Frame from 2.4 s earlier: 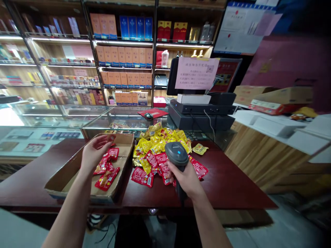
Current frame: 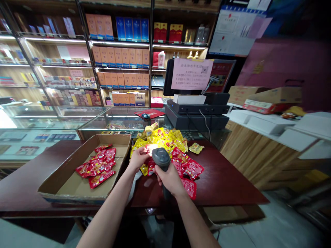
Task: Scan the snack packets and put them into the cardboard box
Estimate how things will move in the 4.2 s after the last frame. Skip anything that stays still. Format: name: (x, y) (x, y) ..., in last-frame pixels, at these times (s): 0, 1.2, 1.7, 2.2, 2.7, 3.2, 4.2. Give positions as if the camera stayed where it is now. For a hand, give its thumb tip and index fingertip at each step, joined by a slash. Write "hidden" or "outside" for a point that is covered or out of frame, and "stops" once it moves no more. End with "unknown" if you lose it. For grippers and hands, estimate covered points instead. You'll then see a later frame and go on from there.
gray handheld barcode scanner: (162, 166) (182, 170) (198, 181) (191, 180) (172, 182) (167, 183) (170, 180)
red snack packet: (151, 150) (91, 172) stops
red snack packet: (148, 159) (148, 159) (148, 159) (162, 166) (152, 167) (151, 167) (127, 148)
left hand: (154, 154)/(151, 152) (136, 153)/(132, 147) (165, 170)/(163, 155) (156, 168)/(156, 166) (155, 169)/(148, 167) (154, 170)/(150, 164) (130, 152)/(126, 147)
right hand: (154, 167)/(156, 171) (172, 167)/(171, 171) (187, 176)/(187, 181) (181, 179)/(180, 182) (163, 183)/(163, 184) (158, 186)/(159, 186) (159, 180)/(161, 181)

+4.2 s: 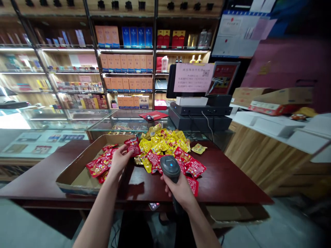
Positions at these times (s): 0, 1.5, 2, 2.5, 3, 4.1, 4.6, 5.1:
gray handheld barcode scanner: (172, 176) (196, 175) (191, 176) (176, 175) (169, 178) (164, 173) (168, 170) (186, 173)
red snack packet: (132, 147) (86, 171) stops
red snack packet: (154, 158) (154, 158) (161, 164) (157, 155) (157, 159) (122, 147) (99, 169) (99, 169)
left hand: (135, 149)/(131, 145) (166, 167)/(174, 163) (161, 158)/(162, 159) (160, 159)/(155, 155) (161, 165)/(157, 160) (123, 150)/(118, 146) (136, 150)/(133, 146) (156, 154)/(153, 151)
right hand: (162, 175)/(164, 177) (187, 173)/(187, 176) (182, 175)/(182, 177) (167, 174)/(167, 177) (160, 179)/(161, 179) (154, 173)/(156, 175) (159, 170)/(160, 173) (177, 171)/(177, 174)

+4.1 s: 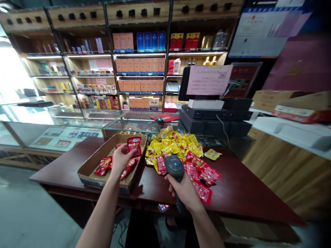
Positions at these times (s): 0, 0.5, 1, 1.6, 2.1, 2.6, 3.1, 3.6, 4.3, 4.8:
gray handheld barcode scanner: (176, 176) (181, 173) (200, 178) (197, 178) (193, 178) (192, 180) (192, 181) (193, 182) (181, 174) (196, 179)
red snack packet: (134, 146) (113, 165) (113, 165) (113, 165) (113, 165) (113, 165) (113, 165) (113, 165) hidden hidden
red snack packet: hidden (162, 165) (162, 165) (161, 164) (164, 163) (173, 153) (175, 153) (169, 151) (139, 162) (115, 171)
left hand: (136, 149)/(132, 145) (148, 150)/(145, 146) (168, 155)/(164, 152) (164, 162)/(155, 154) (168, 162)/(157, 151) (177, 158)/(174, 153) (177, 158)/(176, 153) (173, 157)/(170, 151) (140, 144)/(136, 136) (167, 157)/(166, 150)
right hand: (166, 175)/(168, 176) (171, 172)/(172, 175) (190, 175)/(190, 179) (188, 175)/(188, 179) (184, 176)/(185, 177) (183, 179)/(183, 181) (184, 181)/(183, 182) (183, 181)/(183, 183) (171, 173)/(172, 177) (187, 176)/(187, 179)

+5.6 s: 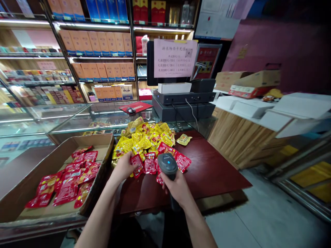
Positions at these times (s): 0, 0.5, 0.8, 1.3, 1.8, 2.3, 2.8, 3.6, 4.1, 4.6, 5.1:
gray handheld barcode scanner: (169, 173) (156, 177) (155, 178) (154, 180) (155, 177) (139, 175) (161, 171) (176, 142) (145, 140) (144, 141) (147, 140)
red snack packet: (137, 165) (133, 164) (142, 167) (140, 163) (137, 163) (68, 172) (68, 172) hidden hidden hidden hidden
red snack packet: (165, 149) (165, 149) (165, 149) (165, 149) (165, 149) (165, 149) (165, 149) (152, 141) (133, 136) (128, 133) (131, 137)
left hand: (137, 165)/(134, 161) (133, 161)/(133, 161) (144, 164)/(145, 163) (143, 165)/(139, 160) (139, 163)/(135, 159) (46, 155)/(41, 150) (119, 149)/(116, 145) (150, 138)/(148, 137) (130, 131)/(127, 134) (129, 134)/(126, 135) (129, 136)/(125, 138)
right hand: (160, 173)/(161, 176) (147, 178)/(149, 177) (146, 180)/(148, 178) (145, 182)/(146, 182) (145, 180)/(147, 179) (126, 177)/(131, 179) (149, 172)/(153, 174) (167, 140)/(167, 142) (137, 138)/(136, 137) (137, 142)/(136, 142) (140, 141)/(145, 146)

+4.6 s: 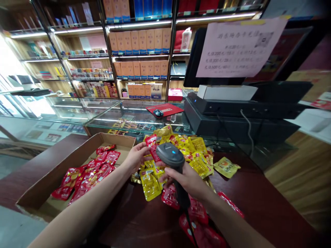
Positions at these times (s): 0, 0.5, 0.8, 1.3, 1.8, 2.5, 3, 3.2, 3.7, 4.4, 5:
gray handheld barcode scanner: (173, 167) (178, 168) (178, 168) (180, 169) (195, 164) (201, 161) (191, 160) (182, 164) (177, 168) (178, 168) (181, 166)
red snack packet: (153, 147) (155, 151) (154, 152) (152, 146) (88, 165) (84, 181) (84, 181) (84, 181) (84, 181) (84, 181) hidden
red snack packet: (171, 196) (171, 196) (171, 196) (171, 196) (171, 196) (173, 192) (158, 159) (148, 152) (153, 151) (153, 151) (134, 140)
left hand: (153, 147)/(150, 146) (153, 150)/(148, 150) (153, 154)/(147, 152) (151, 146)/(147, 146) (89, 148)/(86, 145) (174, 197)/(173, 180) (162, 160)/(156, 153) (155, 152)/(151, 146) (157, 155)/(152, 148) (156, 155)/(151, 149) (140, 142)/(135, 136)
right hand: (163, 169)/(162, 163) (168, 168)/(174, 176) (167, 170)/(174, 177) (169, 169)/(172, 175) (182, 161)/(183, 168) (188, 159)/(187, 166) (180, 159)/(182, 167) (172, 165)/(174, 172) (167, 170)/(170, 175) (167, 170)/(170, 176) (169, 168)/(173, 174)

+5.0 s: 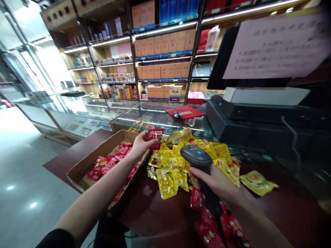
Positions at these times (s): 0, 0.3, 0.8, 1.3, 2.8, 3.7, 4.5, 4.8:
gray handheld barcode scanner: (200, 169) (200, 170) (215, 165) (218, 163) (204, 167) (194, 171) (196, 175) (197, 175)
red snack packet: (155, 138) (110, 165) hidden hidden hidden hidden hidden hidden
red snack packet: (213, 212) (213, 212) (213, 212) (214, 211) (169, 157) (164, 158) (136, 139) (123, 165)
left hand: (160, 140)/(155, 135) (123, 135)/(119, 128) (189, 169)/(187, 161) (211, 217)/(213, 210) (172, 156)/(168, 152) (166, 158)/(163, 154) (137, 137)/(134, 134) (121, 133)/(118, 130)
right hand: (188, 168)/(191, 175) (188, 168)/(191, 176) (201, 162)/(203, 169) (205, 162)/(207, 169) (193, 167)/(196, 173) (184, 173)/(188, 179) (185, 174)/(189, 182) (185, 176)/(190, 183)

